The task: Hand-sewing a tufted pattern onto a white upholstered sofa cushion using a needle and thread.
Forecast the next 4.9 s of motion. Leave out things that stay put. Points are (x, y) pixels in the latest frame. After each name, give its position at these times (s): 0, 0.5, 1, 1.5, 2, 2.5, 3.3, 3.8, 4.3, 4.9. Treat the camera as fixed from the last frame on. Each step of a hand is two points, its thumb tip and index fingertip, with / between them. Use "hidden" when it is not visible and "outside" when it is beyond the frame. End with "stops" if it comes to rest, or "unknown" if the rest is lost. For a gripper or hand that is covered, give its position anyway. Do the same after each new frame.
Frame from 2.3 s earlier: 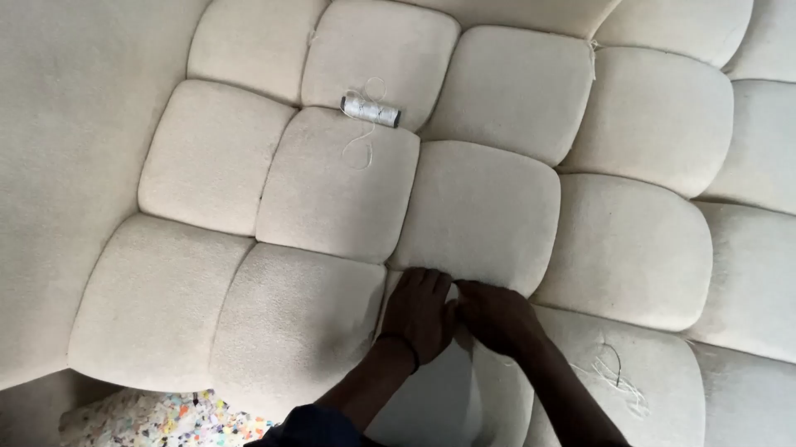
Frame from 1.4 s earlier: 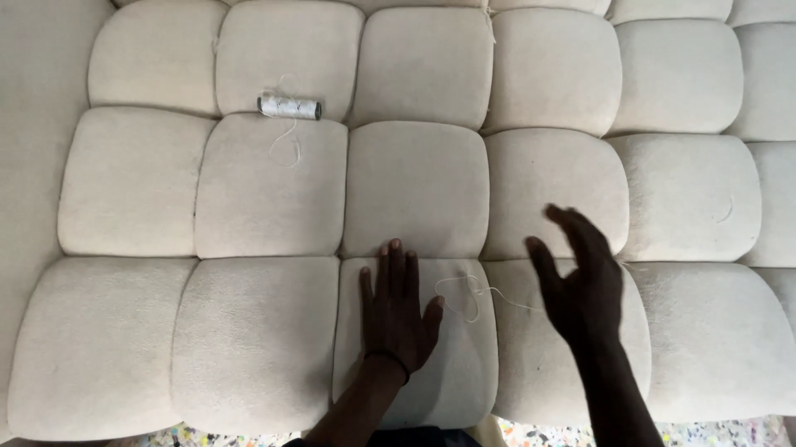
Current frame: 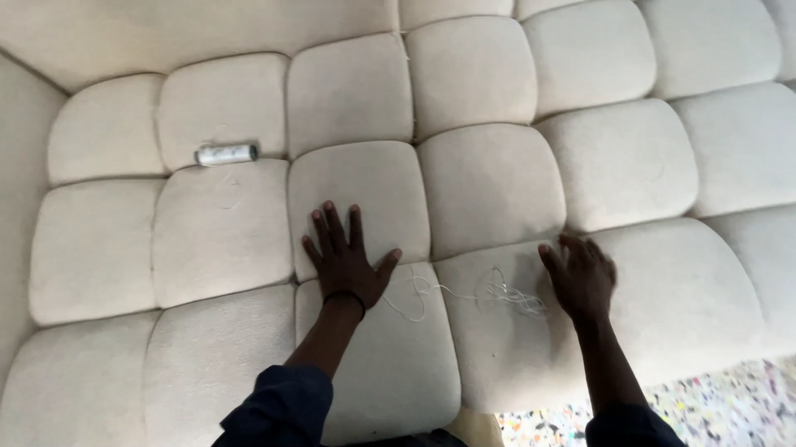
left hand: (400, 253)/(355, 209) (358, 285)/(333, 260) (353, 288)/(320, 271) stops
right hand: (541, 242)/(561, 237) (519, 272)/(458, 219) (451, 267)/(403, 272) (401, 286)/(403, 281) (442, 274)/(400, 275) (439, 273)/(400, 274) (440, 272)/(401, 274) (436, 273)/(399, 274) (556, 225)/(570, 239) (695, 236)/(623, 245)

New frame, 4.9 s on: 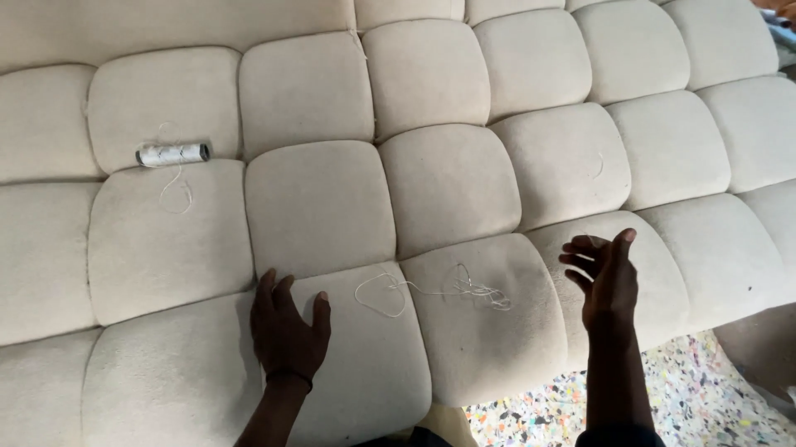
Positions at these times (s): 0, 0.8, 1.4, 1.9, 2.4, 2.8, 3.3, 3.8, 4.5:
curved sewing needle: (465, 272) (465, 272) (465, 272) (465, 272) (468, 262) (470, 252) (473, 238) hidden hidden
length of white thread: (458, 291) (458, 291) (458, 291) (458, 291) (404, 307) (384, 306) (292, 357) (250, 394) (202, 344)
left hand: (321, 295)/(289, 278) (321, 295)/(290, 278) (321, 295)/(290, 278) (321, 297)/(289, 279) (321, 295)/(289, 281) (321, 294)/(290, 281) (331, 294)/(297, 277) (249, 328)/(220, 316) (201, 319)/(144, 311)
right hand: (639, 230)/(577, 240) (580, 242)/(527, 247) (569, 241)/(524, 250) (555, 240)/(520, 251) (468, 261)/(478, 271) (458, 260)/(473, 271) (493, 239)/(490, 244) (347, 284)/(336, 278) (263, 306)/(265, 289)

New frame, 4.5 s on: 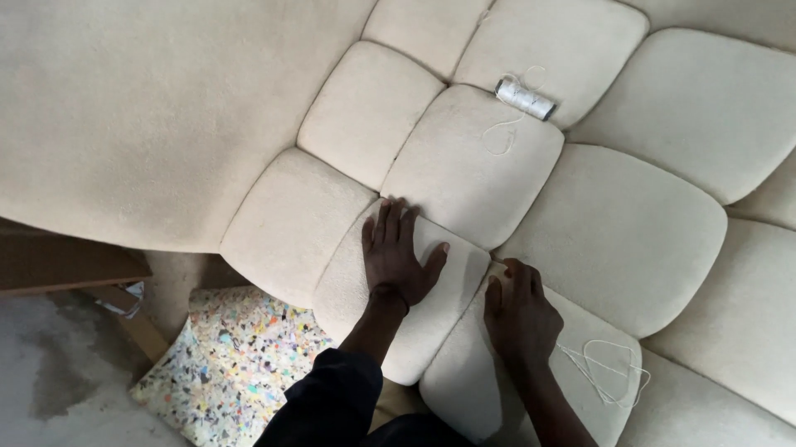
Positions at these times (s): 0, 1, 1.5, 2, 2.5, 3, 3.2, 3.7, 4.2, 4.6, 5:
length of white thread: (606, 370) (593, 362) (589, 364) (575, 358) (591, 352) (599, 356) (600, 357) (594, 356) (595, 352) (608, 367) (611, 360)
left hand: (446, 248)/(417, 210) (445, 246)/(414, 211) (453, 261)/(442, 229) (457, 253)/(437, 230) (449, 227)/(430, 223) (453, 220)/(440, 220) (459, 222)/(441, 223) (457, 218)/(441, 220) (456, 234)/(435, 226) (459, 233)/(439, 225) (462, 227)/(442, 232)
right hand: (496, 277)/(508, 265) (486, 266)/(494, 262) (487, 262)/(488, 257) (481, 267)/(484, 255) (493, 271)/(496, 252) (489, 255)/(487, 247) (485, 256)/(486, 250) (485, 253)/(489, 249) (521, 264)/(520, 262) (602, 268)/(603, 273) (582, 247)/(594, 250)

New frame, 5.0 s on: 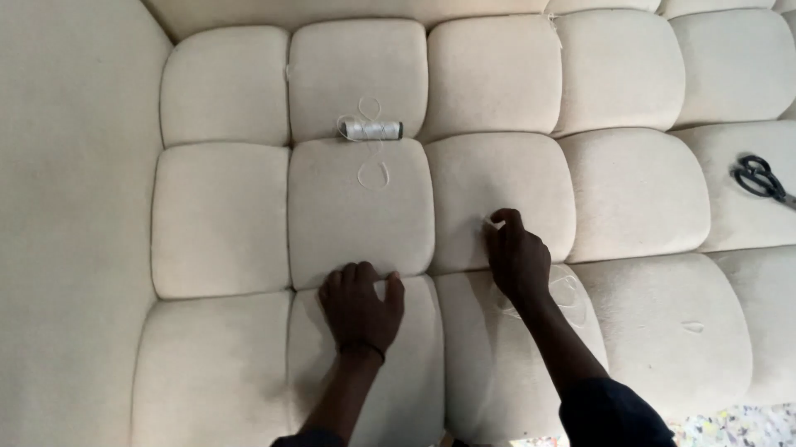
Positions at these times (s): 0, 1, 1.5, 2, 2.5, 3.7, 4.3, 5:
black-handled scissors: (765, 183) (717, 221) (723, 256) (643, 292) (653, 275) (608, 293) (599, 270) (599, 274)
length of white thread: (562, 298) (522, 303) (492, 287) (547, 285) (539, 276) (484, 294) (486, 302) (499, 286)
left hand: (391, 273)/(377, 289) (384, 286)/(370, 286) (569, 299)/(553, 271) (527, 243)/(527, 250) (539, 304)/(523, 280) (530, 223)/(523, 220) (531, 228)/(522, 222) (559, 242)/(549, 250)
right hand: (489, 226)/(497, 221) (684, 245)/(696, 246) (710, 289)/(693, 279) (643, 331)/(647, 316) (645, 306)/(648, 305) (625, 334)/(628, 313) (628, 302)/(619, 276) (621, 298)/(614, 285)

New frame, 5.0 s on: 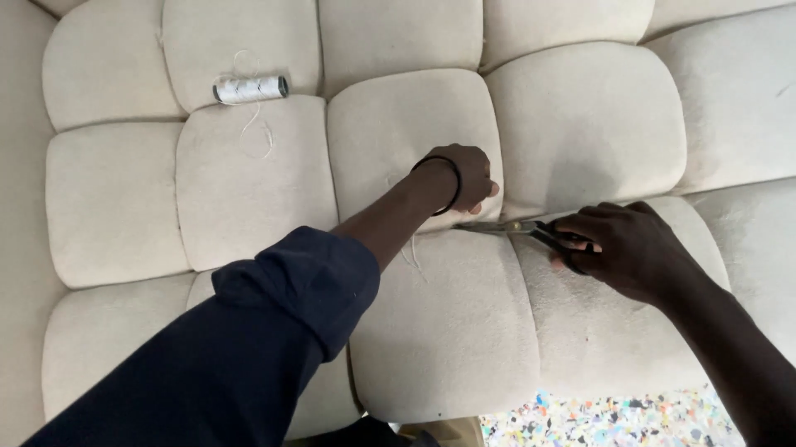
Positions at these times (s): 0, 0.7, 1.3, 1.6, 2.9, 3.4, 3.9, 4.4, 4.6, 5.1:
black-handled scissors: (532, 230) (535, 238) (534, 236) (530, 232) (618, 229) (602, 213) stops
length of white thread: (414, 252) (422, 222) (420, 221) (419, 222) (415, 208) (355, 187) (390, 201) stops
left hand: (485, 195)/(472, 205) (486, 178)/(470, 206) (491, 190)/(472, 205) (491, 191)/(473, 198) (487, 126)/(476, 155) (264, 166)/(276, 177) (332, 227)/(311, 156) (337, 219)/(329, 159) (340, 216)/(332, 157) (347, 229)/(335, 153)
right hand: (559, 256)/(554, 242) (556, 275)/(555, 243) (562, 271)/(558, 247) (558, 264)/(556, 241) (605, 282)/(609, 263) (412, 272)/(434, 248) (353, 284)/(349, 245) (346, 285)/(355, 285) (337, 286)/(353, 282) (328, 275)/(342, 244)

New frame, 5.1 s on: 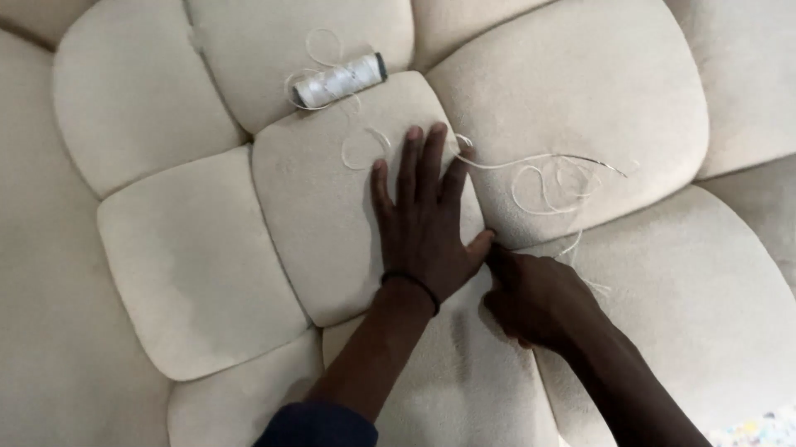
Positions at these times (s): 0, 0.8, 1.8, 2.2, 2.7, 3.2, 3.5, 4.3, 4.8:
curved sewing needle: (588, 160) (588, 160) (588, 160) (588, 160) (588, 160) (575, 148) (646, 119) (431, 416) outside
length of white thread: (547, 189) (547, 189) (547, 189) (547, 189) (547, 189) (547, 183) (567, 172) (462, 357) (505, 426)
left hand: (488, 238)/(468, 148) (459, 186)/(471, 134) (467, 332)/(449, 294) (465, 334)/(456, 293) (474, 346)/(454, 293) (460, 367)/(443, 318) (467, 352)/(448, 306) outside (312, 424)/(323, 432)
right hand: (493, 304)/(486, 258) (495, 305)/(484, 291) (477, 306)/(484, 259) (479, 285)/(480, 285) (566, 173)/(591, 138) (563, 147)/(576, 141) (650, 150)/(651, 155) outside/(437, 430) outside

